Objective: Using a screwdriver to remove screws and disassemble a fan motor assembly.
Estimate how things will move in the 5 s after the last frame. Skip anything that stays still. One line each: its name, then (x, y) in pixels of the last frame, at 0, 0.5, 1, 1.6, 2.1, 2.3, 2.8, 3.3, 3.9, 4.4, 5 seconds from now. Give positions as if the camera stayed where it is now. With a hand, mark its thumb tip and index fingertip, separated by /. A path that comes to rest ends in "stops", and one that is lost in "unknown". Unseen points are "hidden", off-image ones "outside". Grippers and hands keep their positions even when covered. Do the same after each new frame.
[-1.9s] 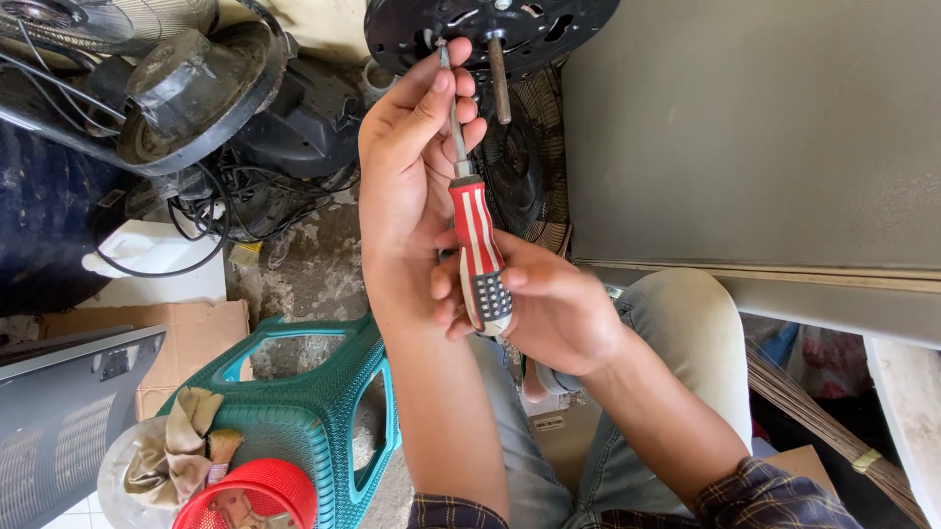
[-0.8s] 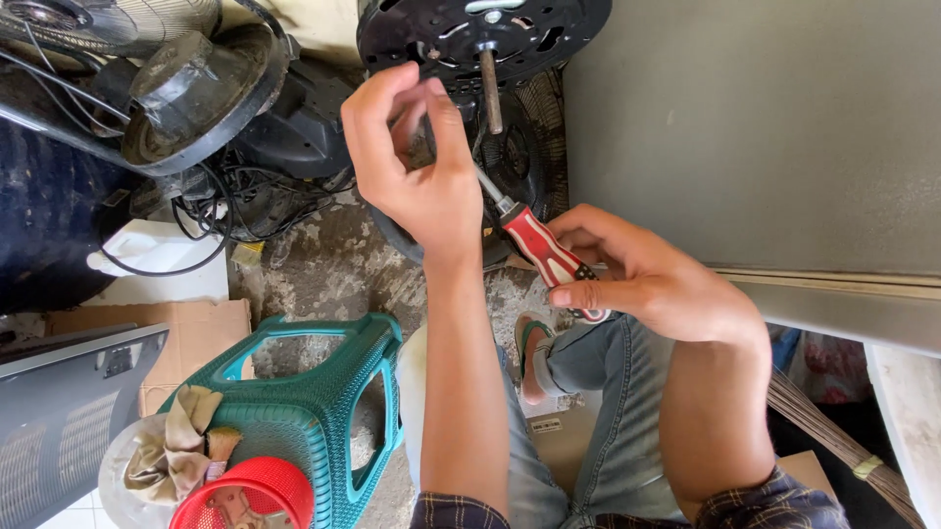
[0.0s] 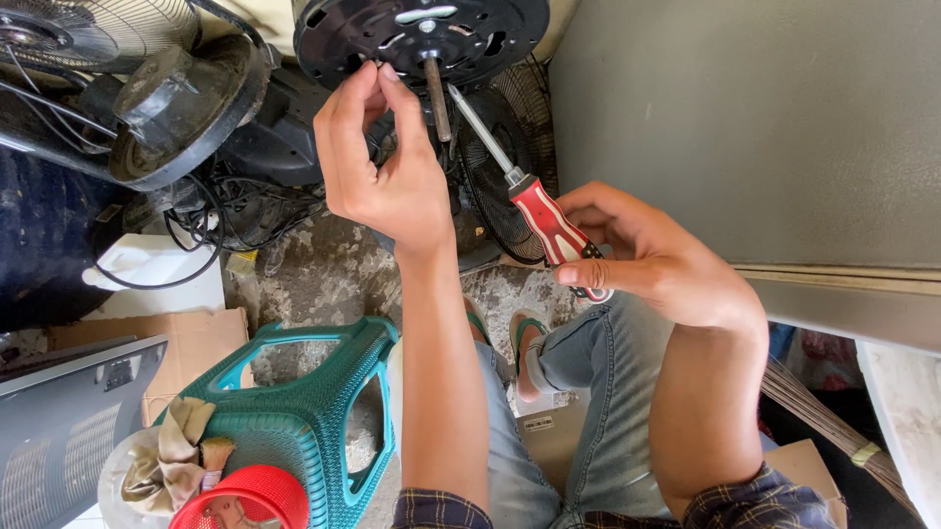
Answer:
flag-patterned screwdriver: (538, 209) (538, 208) (538, 205) (527, 209) (526, 207) (524, 207) (525, 206) (524, 205) (526, 203) (462, 224) (447, 225)
left hand: (390, 75)/(373, 70) (388, 72)/(375, 77) (390, 77)/(379, 68) (393, 71)/(377, 81) (394, 76)/(377, 69) (395, 76)/(379, 75) (396, 73)/(381, 71) (400, 75)/(382, 66) (396, 78)/(385, 70) (351, 101)/(337, 85) (385, 97)/(373, 76)
right hand: (565, 279)/(544, 225) (564, 277)/(543, 225) (563, 275)/(541, 221) (553, 280)/(533, 225) (550, 278)/(531, 223) (550, 276)/(531, 223) (552, 278)/(531, 221) (551, 276)/(532, 222) (552, 274)/(532, 218) (489, 292)/(471, 249) (465, 296)/(451, 254)

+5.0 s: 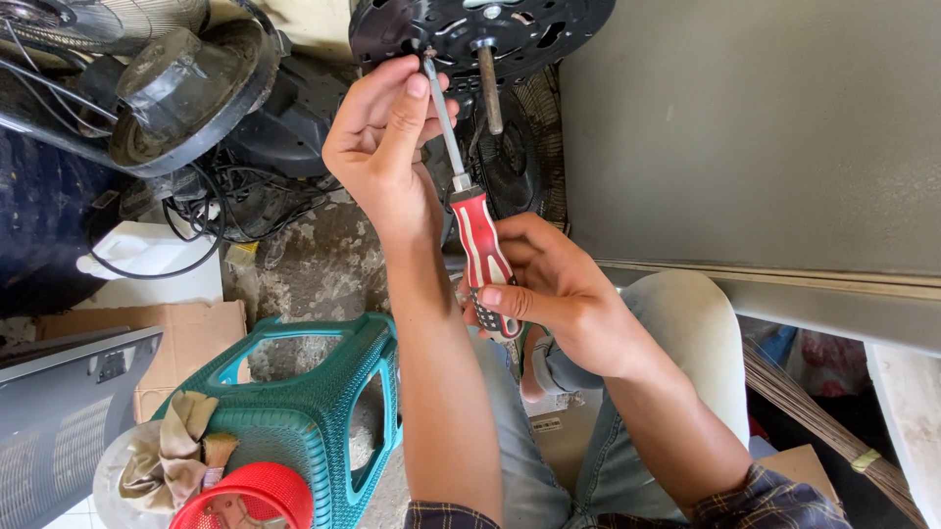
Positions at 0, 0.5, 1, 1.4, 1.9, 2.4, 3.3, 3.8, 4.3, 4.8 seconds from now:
flag-patterned screwdriver: (473, 222) (477, 218) (460, 214) (455, 215) (459, 213) (474, 214) (479, 212) (523, 226) (572, 220) (576, 217)
left hand: (416, 86)/(403, 63) (431, 93)/(407, 71) (413, 92)/(377, 108) (422, 98)/(380, 114) (416, 101)/(381, 112) (419, 86)/(386, 94) (402, 68)/(394, 72) (401, 66)/(384, 91) (398, 76)/(416, 59) (400, 74)/(415, 63)
right hand: (490, 296)/(476, 252) (494, 292)/(482, 250) (509, 277)/(453, 251) (484, 284)/(431, 253) (497, 279)/(446, 248) (472, 294)/(467, 240) (475, 289)/(496, 220) (539, 288)/(553, 228) (591, 283)/(605, 215) (594, 280)/(609, 213)

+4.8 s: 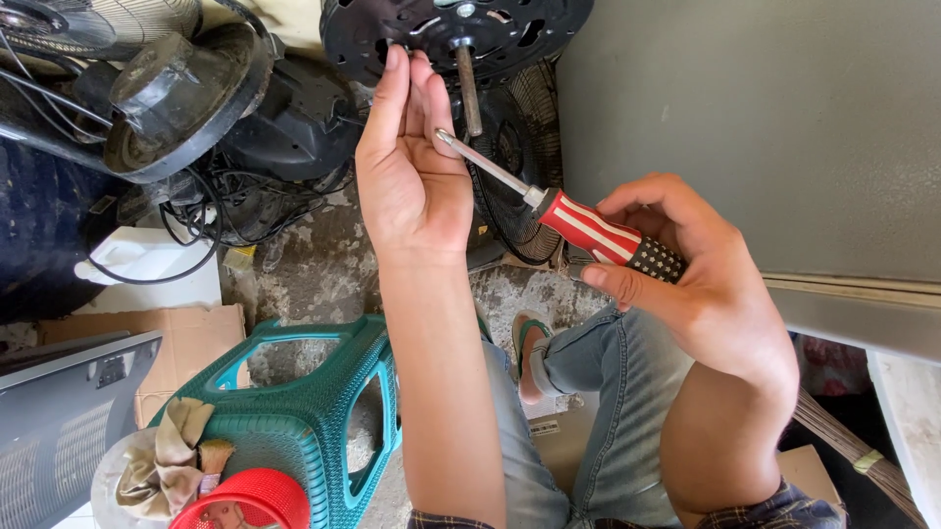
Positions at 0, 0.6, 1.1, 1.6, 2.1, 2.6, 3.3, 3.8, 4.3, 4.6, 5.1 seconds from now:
small dark screw: (409, 51) hidden hidden hidden hidden hidden hidden (394, 60) stops
left hand: (387, 75)/(403, 63) (385, 82)/(393, 60) (401, 74)/(391, 59) (386, 79)/(390, 61) (392, 81)/(385, 67) (402, 71)/(391, 60) (386, 85)/(391, 66) (408, 76)/(385, 66) (394, 79)/(382, 73) (411, 76)/(384, 65) (399, 74)/(395, 76)

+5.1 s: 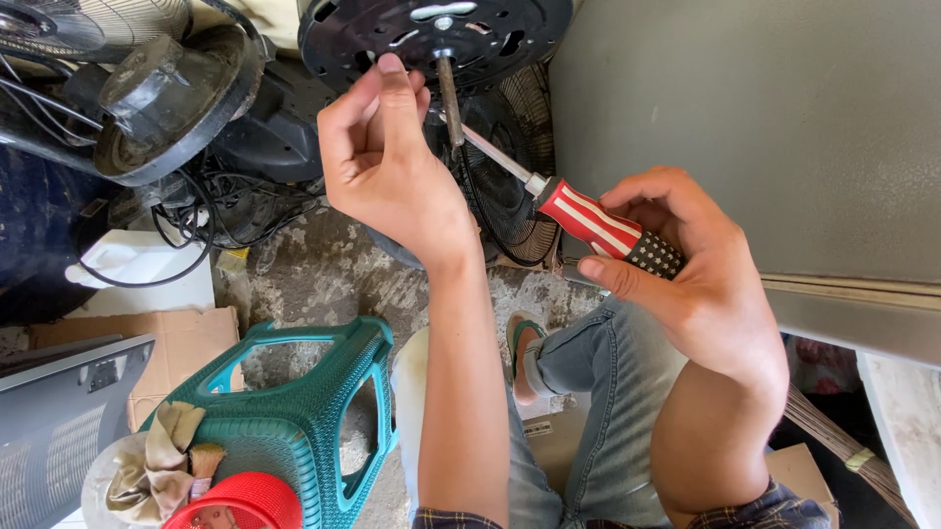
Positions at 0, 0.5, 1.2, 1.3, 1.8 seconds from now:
flag-patterned screwdriver: (569, 206) (571, 207) (519, 253) (483, 292) (383, 434)
small dark screw: (382, 62) (380, 62) (333, 164) hidden hidden
left hand: (390, 77)/(386, 79) (396, 77)/(377, 71) (312, 177)/(331, 155) (316, 238)/(333, 215) outside
right hand: (586, 273)/(609, 208) (587, 272)/(610, 209) (539, 309)/(549, 254) (506, 343)/(510, 291) (413, 461)/(389, 418)

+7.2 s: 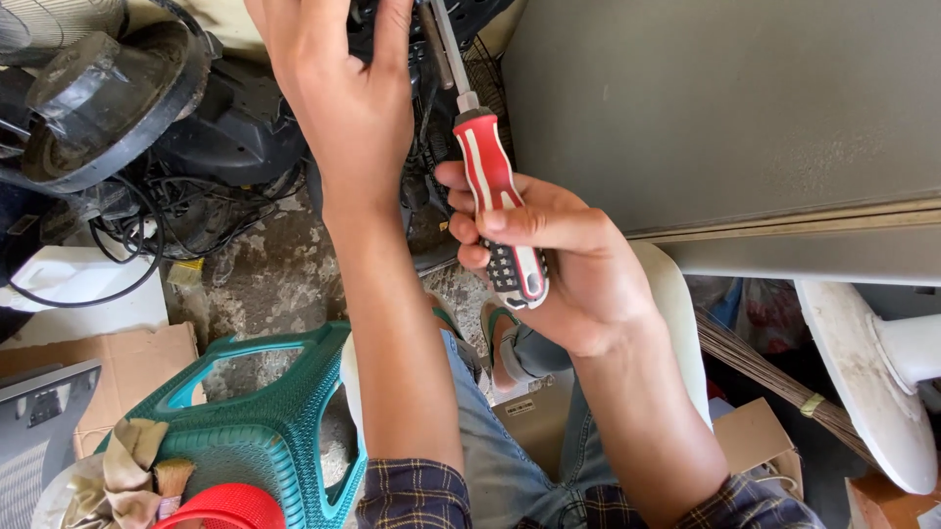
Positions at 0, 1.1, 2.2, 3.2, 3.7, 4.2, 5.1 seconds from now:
left hand: outside outside (450, 54)/(447, 46) (417, 11)/outside (439, 19)/outside (421, 6)/outside (429, 23)/outside
right hand: (495, 220)/(445, 175) (521, 188)/(444, 162) (497, 215)/(429, 157) (489, 238)/(461, 168) (497, 234)/(454, 178) (511, 239)/(469, 174) (490, 254)/(442, 196)

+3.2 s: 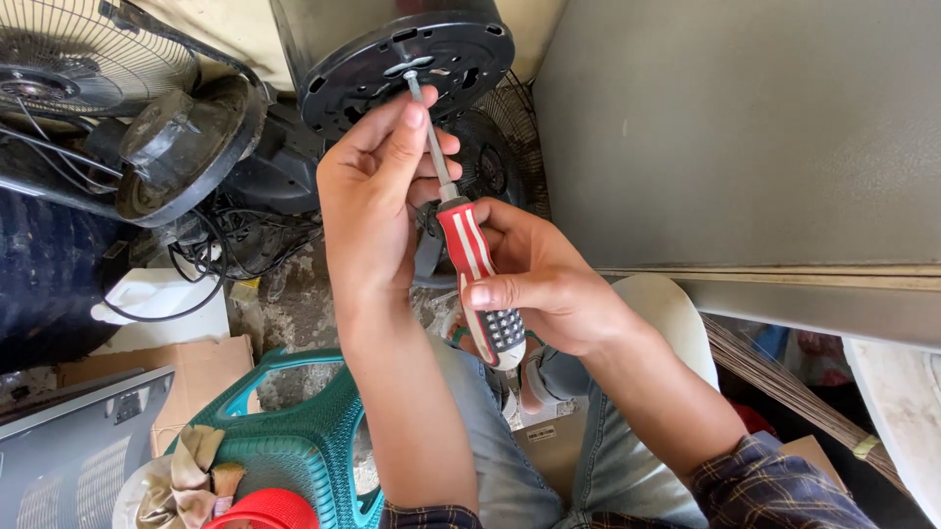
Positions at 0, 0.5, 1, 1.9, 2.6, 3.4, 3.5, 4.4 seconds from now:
left hand: (415, 116)/(431, 96) (433, 122)/(434, 97) (418, 113)/(431, 78) (426, 123)/(431, 78) (415, 120)/(433, 71) stops
right hand: (474, 298)/(455, 234) (478, 297)/(447, 245) (488, 303)/(460, 243) (473, 313)/(438, 259) (506, 308)/(450, 236) (526, 277)/(437, 253) (507, 297)/(455, 248) (513, 275)/(446, 255)

